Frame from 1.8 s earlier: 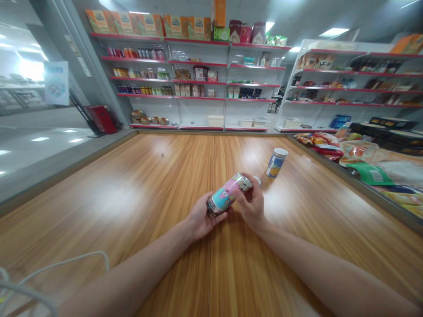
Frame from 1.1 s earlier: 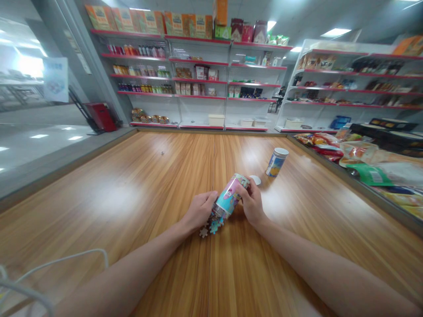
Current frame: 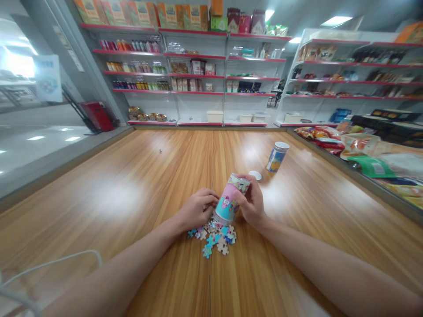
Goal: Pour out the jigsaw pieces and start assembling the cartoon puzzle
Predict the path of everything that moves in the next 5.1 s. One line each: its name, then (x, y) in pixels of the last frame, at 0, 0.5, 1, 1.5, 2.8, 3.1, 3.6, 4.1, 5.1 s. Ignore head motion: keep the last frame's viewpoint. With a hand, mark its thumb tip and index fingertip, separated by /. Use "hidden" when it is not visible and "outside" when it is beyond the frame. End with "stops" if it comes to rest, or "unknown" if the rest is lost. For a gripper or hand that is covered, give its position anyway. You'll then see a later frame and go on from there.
clear plastic tube: (231, 199) (231, 194) (227, 195) (232, 191) (230, 186) (231, 183) (226, 185) (226, 185) (223, 190)
cartoon picture sheet: (231, 198) (233, 192) (228, 194) (233, 189) (231, 186) (231, 183) (226, 185) (225, 185) (224, 190)
bunch of jigsaw pieces: (214, 237) (213, 236) (213, 237) (220, 238) (221, 245) stops
left hand: (215, 207)/(220, 206) (221, 209)/(225, 205) (218, 205)/(217, 206) (220, 219)/(217, 223) (216, 194)/(217, 201) (212, 192)/(212, 197) (209, 201)/(213, 198) (207, 202)/(213, 183) (203, 201)/(211, 188)
right hand: (236, 191)/(239, 179) (239, 186)/(242, 174) (225, 204)/(241, 171) (235, 188)/(240, 180) (232, 189)/(242, 176) (231, 190)/(249, 174) (229, 193)/(245, 177) (227, 196)/(245, 180) (224, 200)/(240, 184)

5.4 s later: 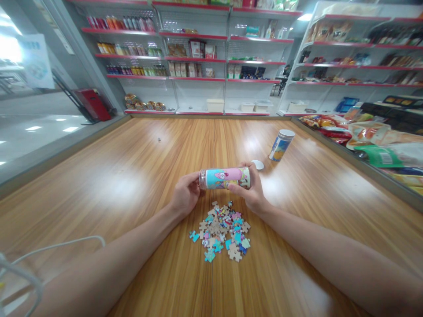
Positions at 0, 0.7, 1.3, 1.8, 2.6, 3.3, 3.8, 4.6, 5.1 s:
clear plastic tube: (226, 179) (229, 177) (239, 171) (236, 161) (225, 169) (253, 160) (252, 160) (254, 157) (254, 157)
cartoon picture sheet: (227, 179) (229, 176) (220, 173) (193, 160) (199, 162) (206, 164) (211, 170) (220, 176) (224, 183)
left hand: (202, 174)/(209, 175) (208, 179)/(208, 177) (208, 179)/(209, 175) (194, 173)/(191, 173) (210, 179)/(205, 178) (209, 180)/(206, 179) (205, 177)/(202, 173) (206, 175)/(215, 172) (215, 186)/(214, 172)
right hand: (229, 186)/(241, 170) (235, 175)/(238, 171) (242, 167)/(243, 168) (244, 166)/(251, 165) (225, 183)/(229, 166) (245, 167)/(258, 156) (243, 176)/(256, 153) (223, 186)/(223, 173) (226, 193)/(228, 181)

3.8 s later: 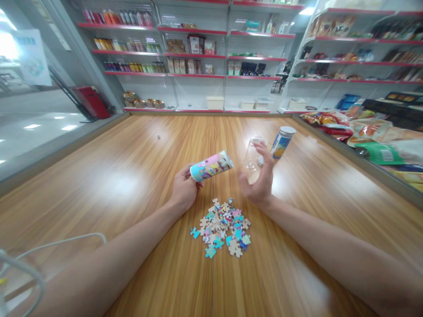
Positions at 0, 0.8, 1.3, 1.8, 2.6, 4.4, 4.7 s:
clear plastic tube: (253, 156) (260, 150) stops
cartoon picture sheet: (211, 166) (220, 172) (225, 180) (221, 178) stops
left hand: (205, 173)/(202, 170) (207, 172)/(216, 169) (216, 183)/(215, 169) (212, 175)/(212, 171) (202, 167)/(202, 168) (208, 173)/(203, 168) (208, 173)/(203, 168)
right hand: (243, 172)/(258, 149) (224, 182)/(223, 170) (226, 189)/(229, 178) (229, 181)/(232, 167) (231, 174)/(232, 168) (237, 165)/(234, 163) unknown

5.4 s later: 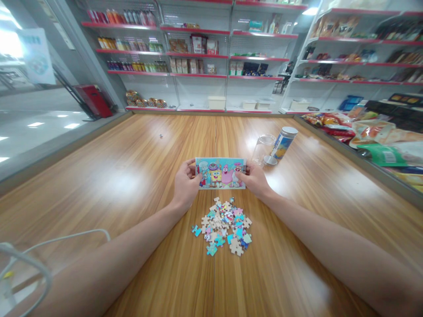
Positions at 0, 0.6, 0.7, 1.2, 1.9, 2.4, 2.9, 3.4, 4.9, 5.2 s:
clear plastic tube: (262, 151) (262, 151) (262, 151) (262, 151) (262, 151) (260, 150) (257, 150) (250, 153) (256, 149) (256, 149)
cartoon picture sheet: (221, 173) (222, 181) (222, 185) (222, 177) (224, 178) (225, 177) (225, 178) (226, 178) (224, 177) (224, 181)
left hand: (205, 174)/(199, 161) (204, 180)/(203, 173) (203, 182)/(203, 172) (205, 179)/(204, 166) (212, 186)/(223, 182) (212, 186)/(221, 182) (213, 186)/(222, 182) (214, 185)/(223, 180) (217, 187)/(224, 184) (214, 183)/(214, 171)
right hand: (235, 174)/(234, 167) (240, 178)/(235, 168) (240, 180)/(235, 172) (240, 175)/(237, 164) (244, 174)/(238, 166) (258, 160)/(274, 148) (250, 157)/(261, 149) (244, 162)/(254, 151) (232, 178)/(233, 163) (233, 181)/(229, 165)

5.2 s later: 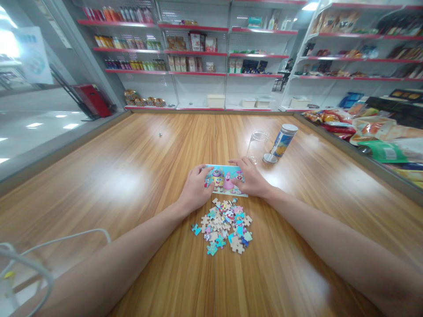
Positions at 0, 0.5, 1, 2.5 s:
left hand: (214, 182)/(214, 169) (208, 169)/(203, 166) (210, 175)/(211, 170) (199, 167)/(193, 151)
right hand: (233, 179)/(229, 163) (236, 170)/(239, 153) (238, 172)/(235, 172) (238, 166)/(241, 155)

